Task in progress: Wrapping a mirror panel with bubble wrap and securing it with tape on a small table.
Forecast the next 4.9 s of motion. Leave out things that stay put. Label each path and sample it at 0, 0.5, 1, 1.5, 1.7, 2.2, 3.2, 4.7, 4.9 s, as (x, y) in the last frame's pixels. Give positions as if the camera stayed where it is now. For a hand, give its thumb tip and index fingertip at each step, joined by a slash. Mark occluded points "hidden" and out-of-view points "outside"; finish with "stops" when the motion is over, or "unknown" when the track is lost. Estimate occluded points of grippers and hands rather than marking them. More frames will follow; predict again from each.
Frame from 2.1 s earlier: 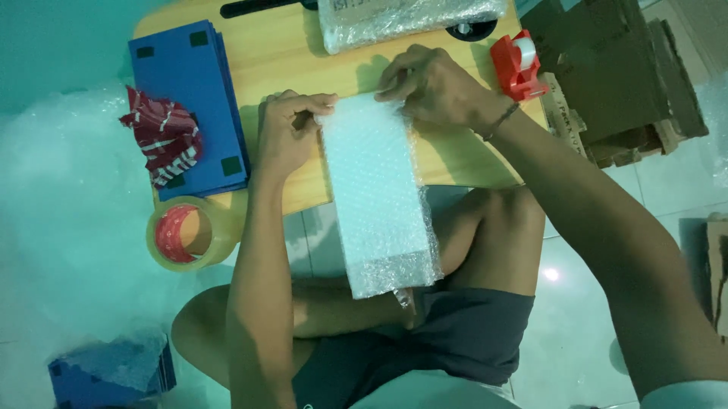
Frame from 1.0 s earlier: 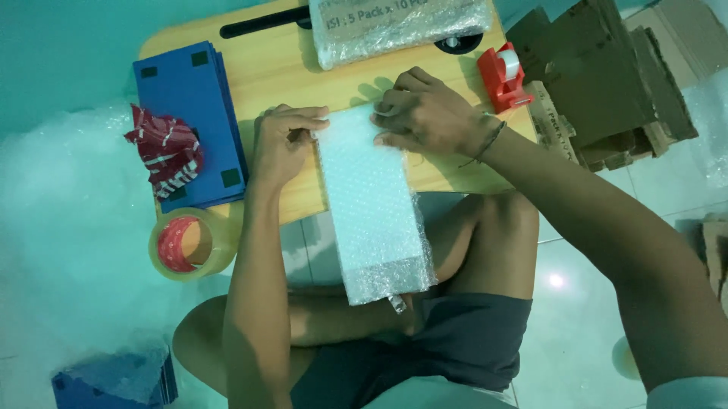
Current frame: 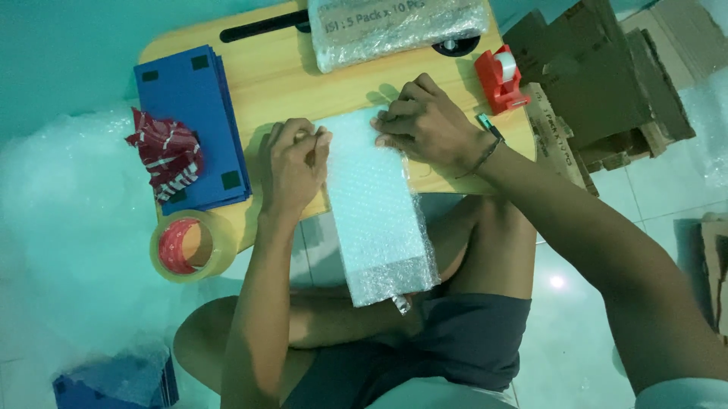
red tape dispenser: (500, 81) (500, 81) (500, 81) (500, 81) (500, 81) (500, 81) (500, 81) (485, 82) (483, 85)
left hand: (326, 136)/(324, 139) (326, 141)/(324, 131) (325, 138)/(324, 133) (327, 132)/(325, 126) (333, 136)/(327, 134) (345, 109)/(329, 109) (367, 115)/(375, 116) stops
right hand: (380, 145)/(377, 127) (373, 138)/(376, 114) (379, 151)/(383, 122) (366, 142)/(366, 124) (357, 145)/(360, 128) (356, 152)/(359, 131) (403, 132)/(398, 141) (514, 91)/(511, 93) (510, 88)/(510, 97)

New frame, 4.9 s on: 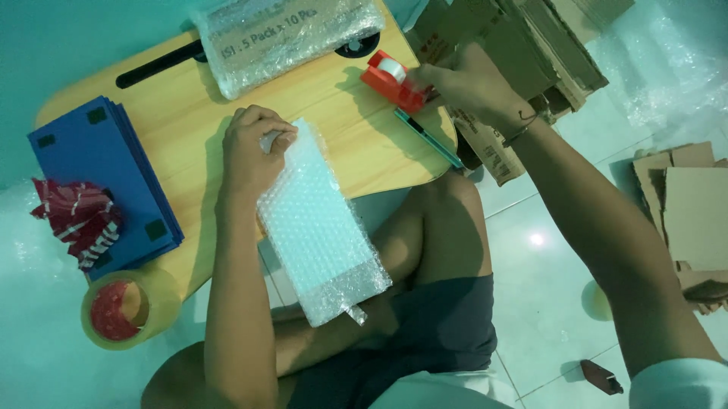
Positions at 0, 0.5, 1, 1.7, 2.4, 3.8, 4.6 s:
red tape dispenser: (394, 82) (395, 80) (396, 76) (394, 69) (389, 82) (336, 103) (336, 104)
left hand: (287, 140)/(293, 132) (288, 140)/(293, 132) (288, 139)/(294, 132) (288, 139)/(292, 131) (286, 139)/(291, 131) (311, 134)/(311, 96) (311, 136)/(308, 95)
right hand: (416, 82)/(422, 89) (416, 84)/(430, 83) (415, 79)/(430, 84) (418, 80)/(420, 81) (429, 80)/(423, 84) (363, 105)/(371, 107) (380, 98)/(375, 107)

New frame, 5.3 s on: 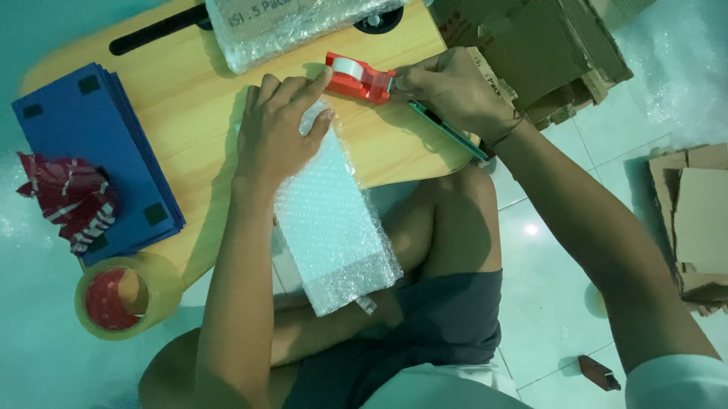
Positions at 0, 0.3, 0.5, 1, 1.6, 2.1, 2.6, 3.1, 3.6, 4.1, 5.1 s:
red tape dispenser: (358, 78) (359, 79) (359, 80) (356, 78) (356, 77) (358, 76) (353, 78) (372, 65) (366, 63) (348, 92) (346, 92)
left hand: (326, 114)/(328, 70) (327, 112)/(328, 70) (327, 113)/(329, 71) (328, 113)/(327, 68) (325, 110)/(324, 67) (327, 111)/(324, 64) (327, 112)/(320, 65) (328, 113)/(315, 71) (328, 117)/(318, 64) (335, 133)/(323, 71) (334, 123)/(319, 98)
right hand: (402, 84)/(398, 91) (402, 88)/(397, 92) (402, 84)/(399, 90) (402, 78)/(404, 102) (398, 90)/(403, 99) (405, 82)/(407, 84) (399, 86)/(402, 93) (397, 76)/(395, 88) (398, 77)/(401, 88) (376, 76)/(379, 87) (374, 78)/(388, 70)

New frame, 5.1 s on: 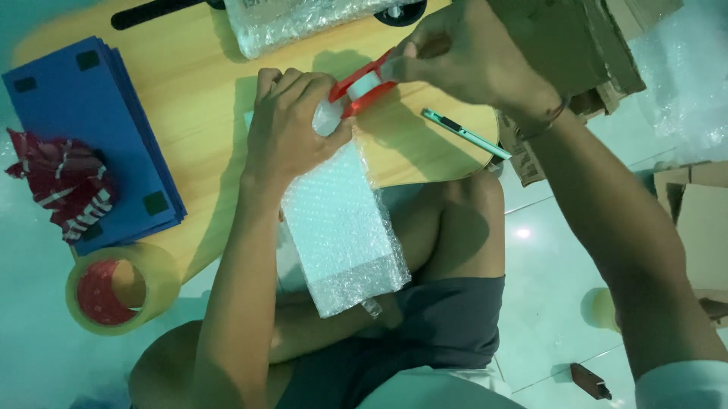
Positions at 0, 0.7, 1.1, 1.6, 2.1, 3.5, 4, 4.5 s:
red tape dispenser: (364, 85) (373, 89) (374, 87) (374, 85) (374, 88) (380, 96) (412, 54) (413, 60)
left hand: (348, 117)/(335, 90) (344, 119)/(337, 82) (345, 118)/(336, 80) (344, 117)/(334, 80) (344, 117)/(335, 81) (348, 120)/(343, 79) (353, 128)/(323, 93) (329, 139)/(324, 130)
right hand: (395, 72)/(410, 64) (416, 70)/(427, 74) (422, 71)/(433, 74) (419, 69)/(429, 74) (420, 74)/(423, 77) (402, 123)/(407, 54) (407, 87)/(440, 17) (334, 136)/(350, 99)

